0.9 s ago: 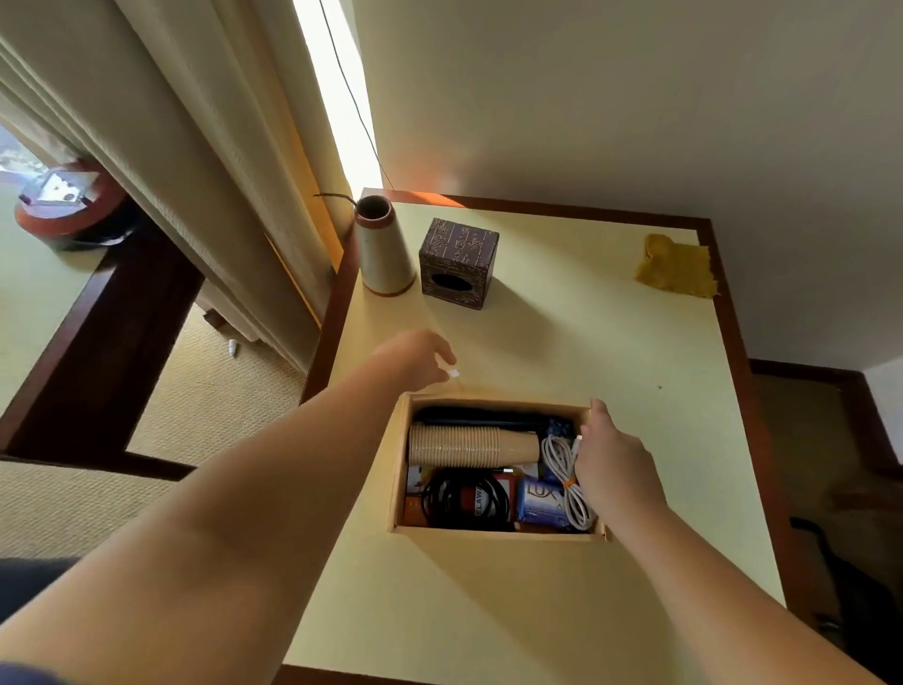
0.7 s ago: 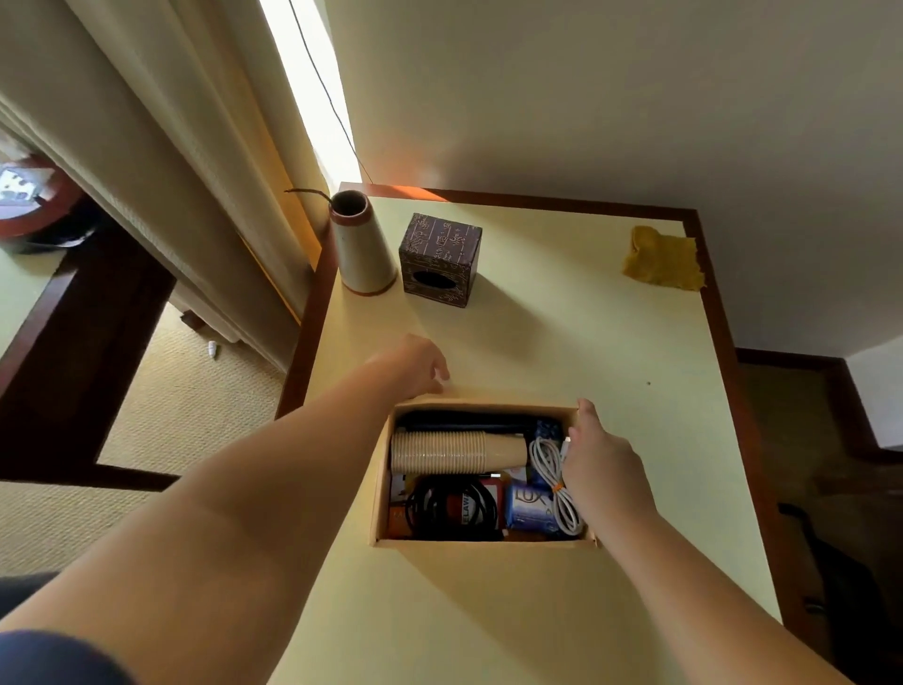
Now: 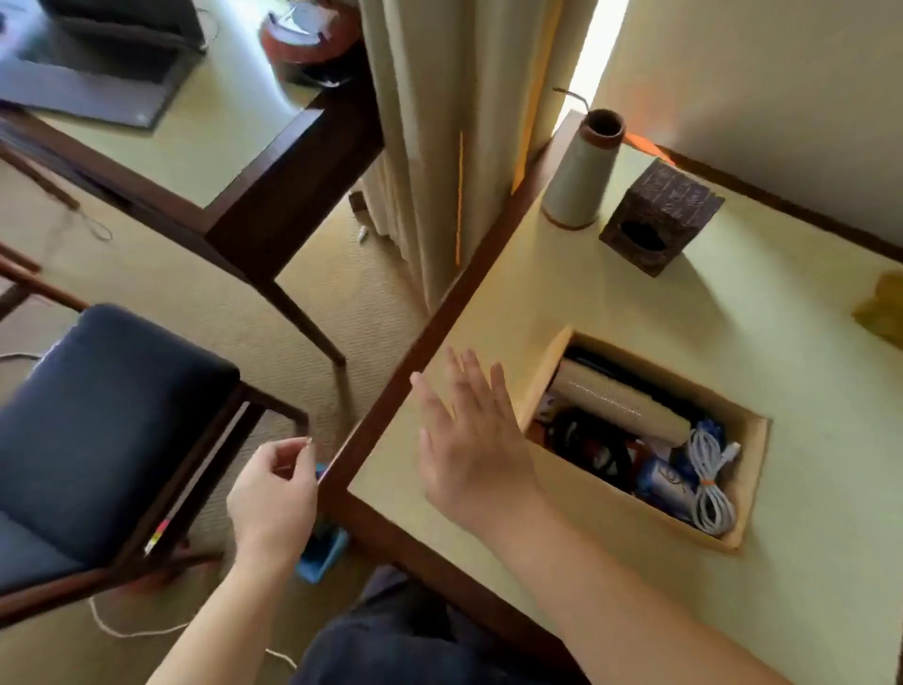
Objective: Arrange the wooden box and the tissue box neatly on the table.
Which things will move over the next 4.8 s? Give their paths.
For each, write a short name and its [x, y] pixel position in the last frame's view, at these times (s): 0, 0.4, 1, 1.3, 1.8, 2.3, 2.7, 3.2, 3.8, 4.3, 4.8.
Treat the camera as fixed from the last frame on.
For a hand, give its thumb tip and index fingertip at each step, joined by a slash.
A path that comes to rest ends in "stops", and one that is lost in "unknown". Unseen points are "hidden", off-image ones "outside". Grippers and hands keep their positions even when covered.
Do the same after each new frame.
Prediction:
small white paper scrap: [393, 455] [285, 514] hidden hidden hidden hidden hidden hidden hidden hidden hidden
open wooden box filled with cups and cables: [642, 438] [642, 438] [642, 438] [642, 438] [600, 413] [722, 379] [879, 208] [818, 208] [838, 203] stops
dark brown patterned tissue box: [660, 217] [660, 217] [660, 217] [660, 217] [660, 217] [660, 217] [660, 217] [660, 217] [660, 217] [668, 219] [657, 248]
left hand: [311, 444]/[313, 443] [288, 517]/[288, 524] [267, 488]/[278, 515] [335, 419]/[337, 438] [587, 386]/[562, 361] [730, 308]/[725, 324] [846, 138]/[848, 136] [774, 173]/[765, 165] [660, 216]/[646, 179] [656, 234]/[644, 194] [642, 261]/[642, 220]
right hand: [430, 437]/[424, 375] [309, 486]/[310, 447] [298, 493]/[313, 466] [411, 454]/[405, 413] [759, 487]/[800, 465] outside/[896, 455] outside outside [708, 283]/[740, 248] [679, 266]/[702, 236] [669, 282]/[696, 240]

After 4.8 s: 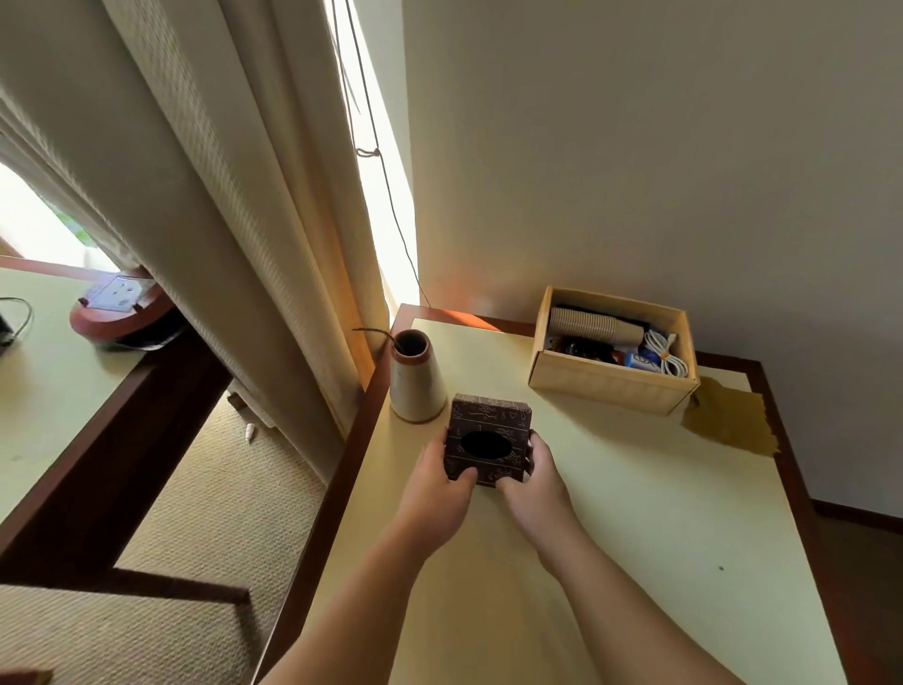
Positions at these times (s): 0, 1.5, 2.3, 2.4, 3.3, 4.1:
dark brown patterned tissue box: [488, 439] [498, 338] stops
cream conical vase with brown rim: [415, 377] [415, 377] [415, 377] [415, 377] [422, 354] [442, 301]
left hand: [472, 469]/[461, 426] [487, 397]/[489, 341] [488, 391]/[491, 339] [489, 394]/[491, 340] [439, 360]/[403, 340] [451, 309]/[426, 296]
right hand: [501, 486]/[514, 429] [536, 378]/[549, 338] [544, 389]/[545, 351] [544, 387]/[545, 348] [490, 389]/[479, 334] [490, 390]/[479, 335]

